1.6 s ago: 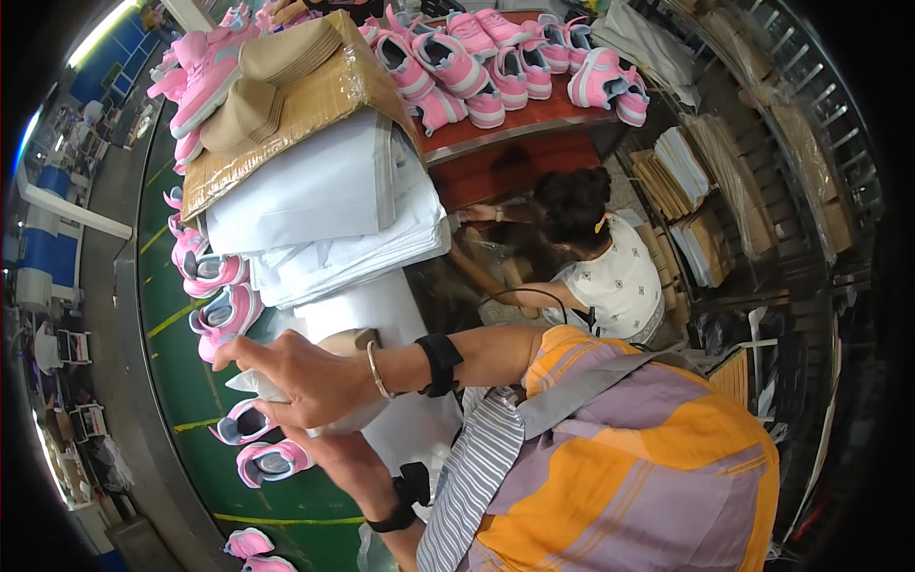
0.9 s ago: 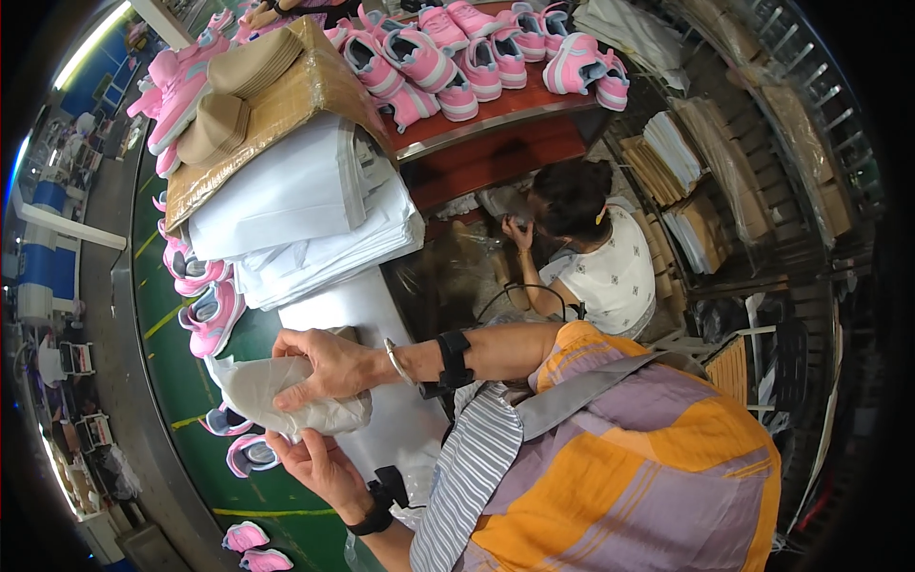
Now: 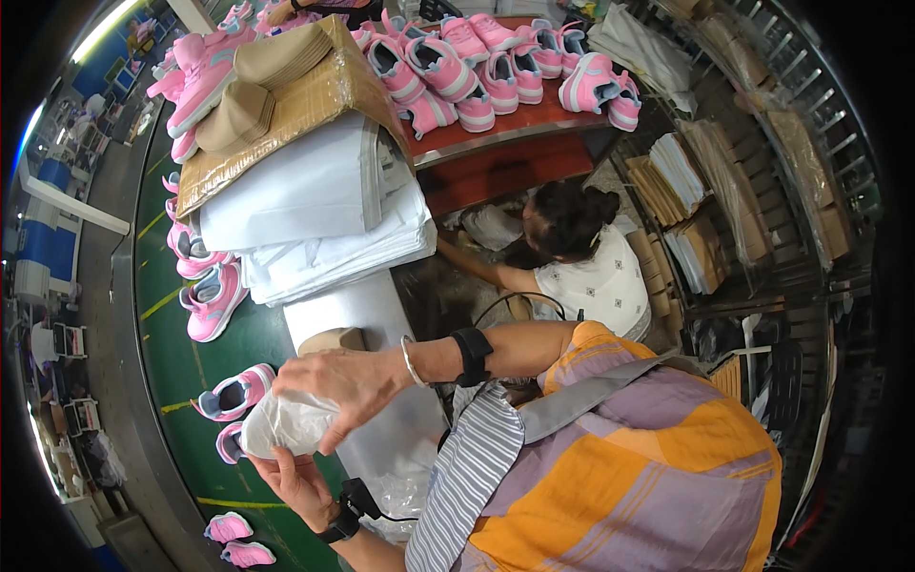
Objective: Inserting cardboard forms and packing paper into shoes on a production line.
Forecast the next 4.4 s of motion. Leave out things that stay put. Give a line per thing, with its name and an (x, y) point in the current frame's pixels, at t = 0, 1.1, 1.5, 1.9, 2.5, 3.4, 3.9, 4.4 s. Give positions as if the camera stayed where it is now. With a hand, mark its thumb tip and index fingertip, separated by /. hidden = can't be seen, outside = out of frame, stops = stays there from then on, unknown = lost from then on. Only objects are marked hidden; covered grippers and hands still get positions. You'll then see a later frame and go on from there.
paper-wrapped cardboard form: (290, 423) (235, 388) (251, 378) (238, 370) (215, 354) stops
pink sneaker: (236, 393) (224, 397) (227, 391) (225, 388) (216, 350) stops
left hand: (278, 448)/(254, 424) (221, 391)/(213, 394) (219, 391)/(213, 392) (201, 406)/(182, 410) unknown
right hand: (330, 441)/(281, 387) (243, 380)/(220, 375) (248, 388)/(228, 370) (222, 396)/(213, 387) (416, 437)/(409, 436) (401, 468)/(395, 472) (386, 542)/(381, 542) (372, 536)/(381, 530)

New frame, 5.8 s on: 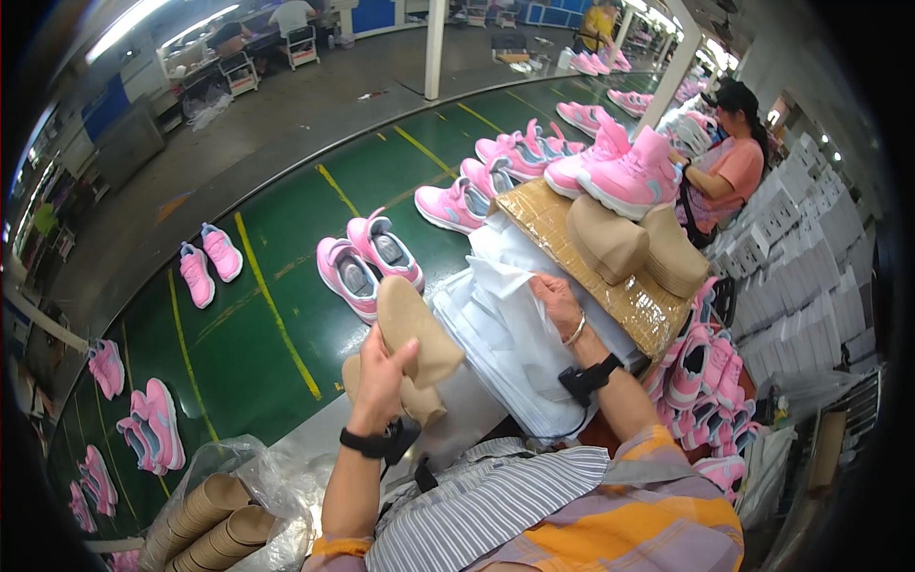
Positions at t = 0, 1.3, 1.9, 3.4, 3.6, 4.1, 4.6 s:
pink sneaker: (140, 433) (140, 433) (140, 433) (212, 410) (224, 405) (226, 395) (235, 378)
brown cardboard shoe form: (415, 332) (281, 257) (258, 279) (233, 420) (234, 401) (225, 388) (227, 377)
white packing paper sheet: (508, 279) (304, 302) (237, 331) (233, 420) (234, 401) (225, 388) (227, 377)
left hand: (420, 348)/(407, 317) (301, 382)/(287, 357) (270, 387)/(291, 350) (187, 425)/(176, 416) (194, 416)/(188, 408) (184, 416)/(174, 405) (281, 548)/(248, 520)
right hand: (531, 281)/(518, 278) (247, 319)/(231, 205) (213, 348)/(214, 241) (198, 430)/(188, 398) (207, 422)/(199, 396) (213, 426)/(211, 412) (318, 494)/(314, 493)

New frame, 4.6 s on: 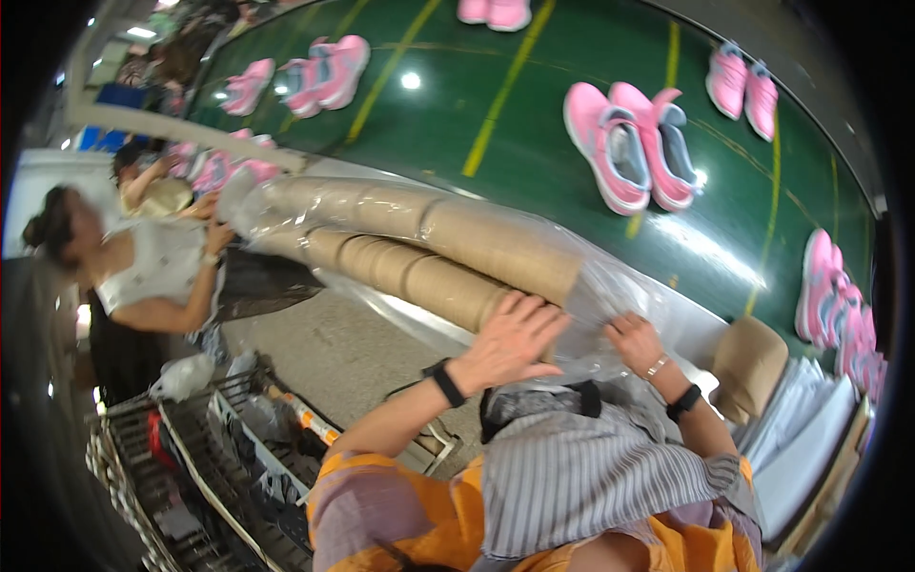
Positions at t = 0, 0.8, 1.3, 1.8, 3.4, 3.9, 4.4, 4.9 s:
pink sneaker: (656, 143) (656, 143) (656, 143) (656, 143) (656, 143) (656, 143) (679, 177) (687, 176)
brown cardboard shoe form: hidden (624, 348) (703, 399) (722, 455) (851, 402) (832, 333) (739, 200) (710, 163)
white packing paper sheet: hidden hidden hidden (807, 439) (858, 362) (823, 323) (731, 200) (704, 166)
left hand: (558, 369)/(565, 313) (629, 388)/(650, 337) (684, 421)/(702, 370) (704, 472)/(716, 453) (848, 364)/(854, 357) (829, 348)/(839, 302) (711, 157)/(700, 119) (712, 142)/(705, 133)
right hand: (615, 341)/(612, 335) (638, 360)/(638, 361) (732, 416)/(733, 412) (813, 432)/(829, 420) unknown

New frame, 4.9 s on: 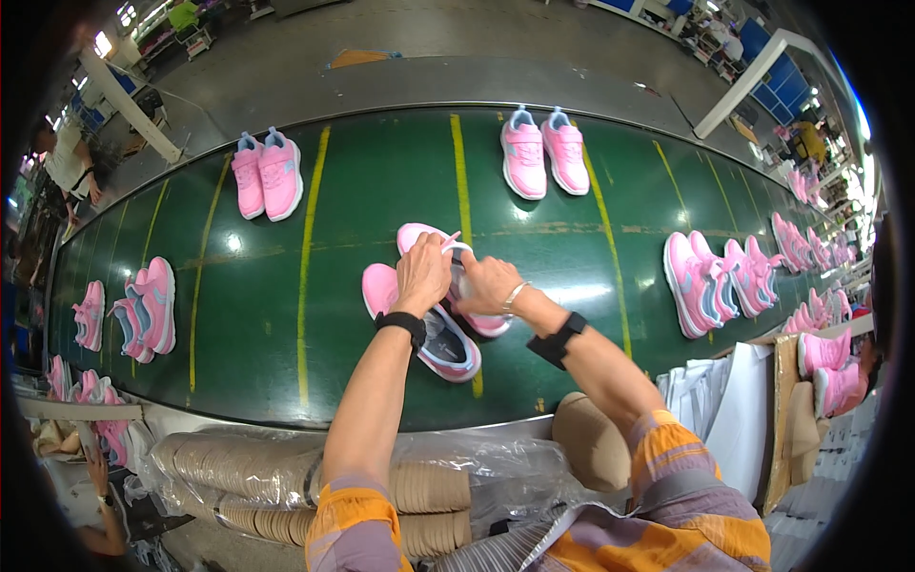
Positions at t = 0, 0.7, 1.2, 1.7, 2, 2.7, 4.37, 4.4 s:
pink sneaker: (429, 332) (429, 332) (423, 328) (426, 312) (545, 275) (595, 275) stops
pink sneaker: (456, 279) (439, 267) (447, 266) (454, 247) (582, 232) (633, 245) stops
pink sneaker: (134, 316) (134, 316) (134, 316) (134, 316) (134, 316) (144, 313) (460, 301) (460, 301)
pink sneaker: (157, 306) (157, 306) (157, 306) (157, 306) (157, 306) (171, 295) (546, 358) (549, 359)
brown cardboard shoe form: hidden hidden hidden hidden hidden hidden (392, 337) (377, 324)
left hand: (452, 250)/(443, 243) (449, 258)/(442, 249) (434, 274)/(424, 248) (398, 286)/(372, 246) (200, 361)/(187, 340) (172, 310)/(163, 309) (387, 342)/(378, 306) (382, 328)/(375, 292)
right hand: (471, 309)/(481, 266) (450, 330)/(456, 299) (455, 318)/(458, 287) (460, 310)/(462, 285) (582, 264)/(587, 235) (513, 487)/(519, 479) (564, 394)/(571, 386) (556, 392)/(565, 384)

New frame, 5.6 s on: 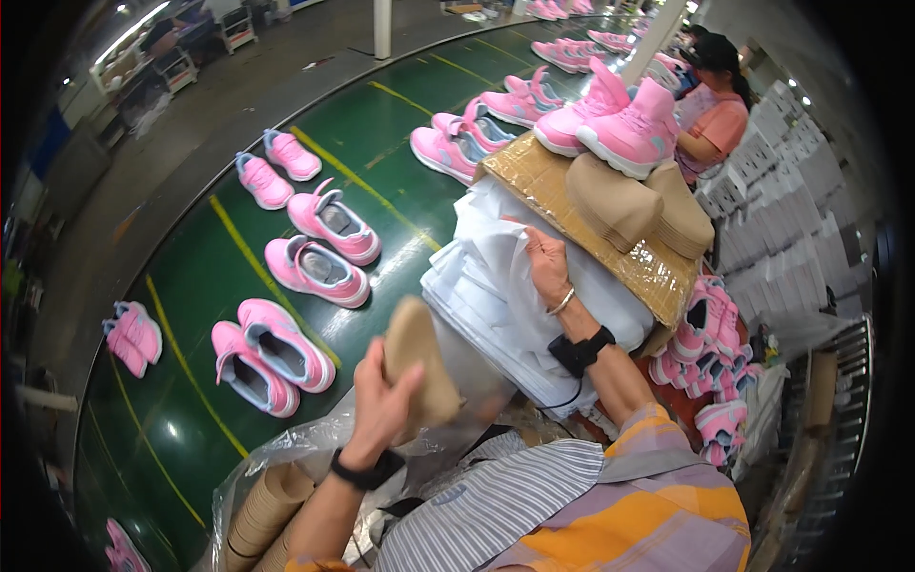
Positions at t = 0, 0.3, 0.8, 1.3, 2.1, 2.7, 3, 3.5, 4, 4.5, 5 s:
pink sneaker: (253, 370) (253, 370) (253, 370) (253, 370) (272, 359) (261, 344) (286, 322) stops
brown cardboard shoe form: (419, 365) (366, 297) (355, 224) (331, 318) (284, 371) (281, 341) (281, 326) stops
white packing paper sheet: (512, 265) (394, 325) (327, 298) (303, 339) (278, 373) (279, 341) (281, 326) stops
brown cardboard shoe form: hidden hidden hidden hidden hidden hidden (264, 530) (308, 523) (468, 473) (459, 263) (417, 187)
white packing paper sheet: hidden hidden hidden hidden (546, 267) (546, 267) (546, 267) (546, 267) (541, 272) (501, 269) (424, 225)
left hand: (423, 374)/(410, 346) (390, 304)/(370, 280) (468, 363)/(450, 323) (333, 345)/(329, 311) (260, 367)/(242, 341) (249, 355)/(240, 335) (205, 469)/(204, 456) (340, 546)/(301, 510) (448, 499)/(444, 481) (472, 287)/(460, 270) (510, 387)/(513, 341)
right hand: (515, 237)/(503, 230) (414, 264)/(371, 241) (316, 282)/(352, 171) (302, 342)/(283, 308) (284, 377)/(285, 338) (285, 396)/(275, 369) (255, 412)/(255, 407) (337, 527)/(341, 522) (515, 257)/(512, 230) (487, 250)/(473, 235) (404, 250)/(421, 132)

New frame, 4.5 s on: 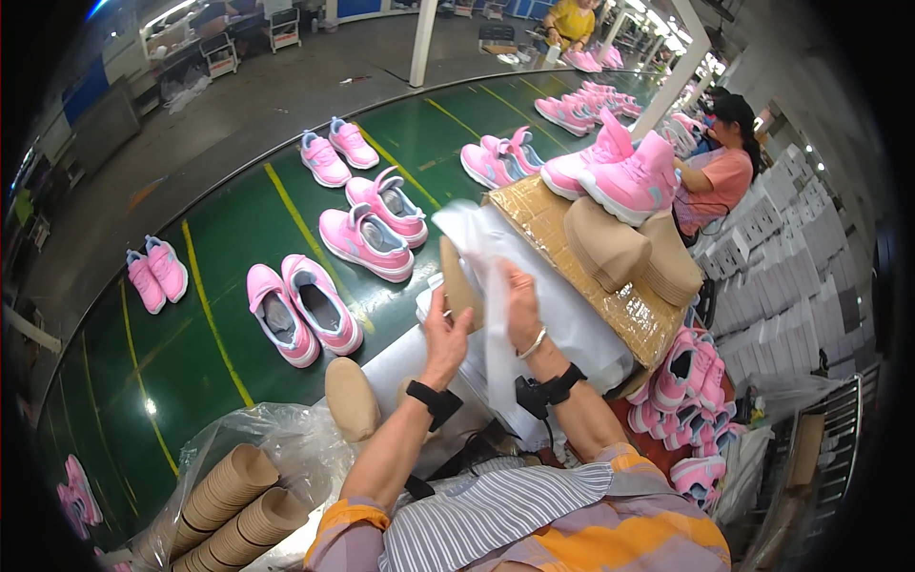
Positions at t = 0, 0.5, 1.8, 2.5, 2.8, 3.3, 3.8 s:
pink sneaker: (322, 303) (322, 303) (322, 303) (327, 299) (342, 270) stops
brown cardboard shoe form: (457, 283) (429, 199) (374, 294) (360, 310) (363, 273) stops
white packing paper sheet: (496, 293) (430, 234) (374, 295) (360, 310) (363, 273) stops
brown cardboard shoe form: hidden hidden hidden hidden (216, 463) (242, 465) (293, 419)
left hand: (467, 308)/(458, 290) (488, 406)/(498, 364) (312, 290)/(300, 269) (325, 285)/(322, 277) (217, 353)/(216, 335) (261, 481)/(240, 443) (284, 442)/(270, 407)
right hand: (485, 273)/(474, 258) (408, 253)/(439, 149) (383, 324)/(393, 285) (344, 305)/(350, 274) (314, 293)/(314, 275) (253, 468)/(256, 470) (324, 398)/(322, 388)

